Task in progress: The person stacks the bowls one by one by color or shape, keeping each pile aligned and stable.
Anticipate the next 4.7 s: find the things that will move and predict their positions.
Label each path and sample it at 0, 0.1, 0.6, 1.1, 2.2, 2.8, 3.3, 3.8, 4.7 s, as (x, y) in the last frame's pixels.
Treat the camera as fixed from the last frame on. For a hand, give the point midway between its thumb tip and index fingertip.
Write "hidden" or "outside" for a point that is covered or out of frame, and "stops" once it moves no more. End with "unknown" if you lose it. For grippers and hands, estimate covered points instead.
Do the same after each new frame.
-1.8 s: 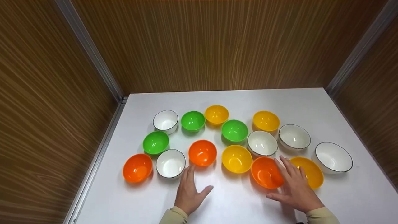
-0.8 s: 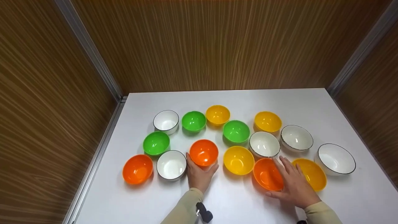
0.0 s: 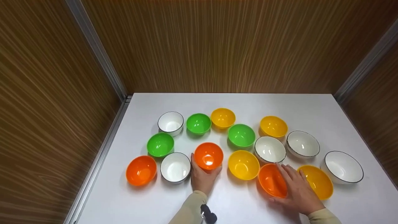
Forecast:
orange plastic bowl: (274, 180) (274, 181) (276, 181) (277, 175) (240, 154) (229, 146) (217, 147) (210, 150) (209, 153)
right hand: (276, 180) (275, 180) (278, 180) (278, 175) (242, 155) (230, 145) (218, 145) (212, 147) (210, 150)

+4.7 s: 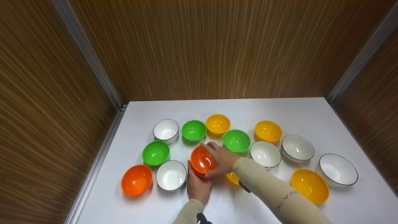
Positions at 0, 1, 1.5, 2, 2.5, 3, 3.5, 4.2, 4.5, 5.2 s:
left hand: (204, 167) (205, 167) (205, 167) (205, 168) (207, 175) (205, 174) (169, 155) (148, 164) (150, 168) (149, 174)

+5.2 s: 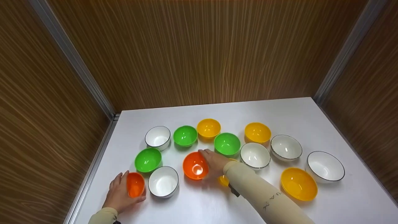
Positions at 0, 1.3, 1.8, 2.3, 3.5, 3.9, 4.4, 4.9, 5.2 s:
orange plastic bowl: (131, 186) (126, 177) (138, 168) (158, 159) (196, 158) (200, 161) (201, 164) stops
left hand: (141, 182) (134, 174) (146, 165) (166, 158) (203, 155) (208, 158) (209, 162) stops

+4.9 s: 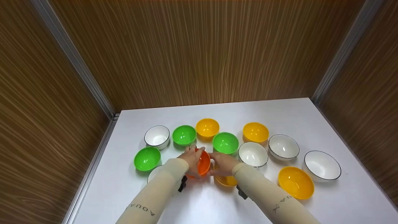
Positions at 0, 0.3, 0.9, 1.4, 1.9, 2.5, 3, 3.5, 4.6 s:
yellow plastic bowl: (227, 177) (227, 177) (227, 177) (227, 177) (227, 177) (224, 172) (219, 176) stops
left hand: (207, 160) (207, 160) (206, 156) (220, 159) (220, 175) (225, 175) stops
right hand: (208, 164) (208, 163) (211, 161) (222, 160) (249, 182) (241, 171) stops

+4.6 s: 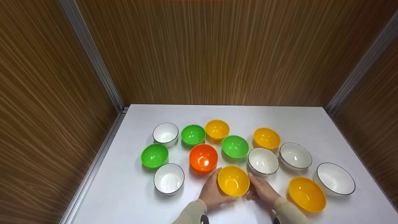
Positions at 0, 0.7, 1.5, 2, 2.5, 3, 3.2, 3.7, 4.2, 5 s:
yellow plastic bowl: (307, 194) (307, 194) (307, 194) (303, 193) (302, 192) (300, 188) (299, 184) (290, 176) (273, 169) (245, 168)
right hand: (249, 176) (263, 183) (294, 193) (296, 193) (295, 193) (293, 186) (292, 183) (283, 175) (268, 169) (239, 169)

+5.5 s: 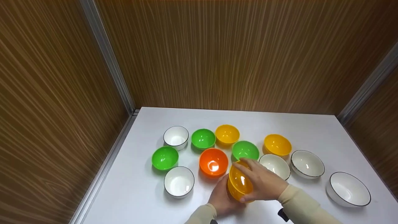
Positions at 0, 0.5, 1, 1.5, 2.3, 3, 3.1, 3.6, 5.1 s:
right hand: (239, 179) (237, 182) (237, 183) (237, 185) (238, 187) (243, 173) (246, 168) (268, 141) (276, 141)

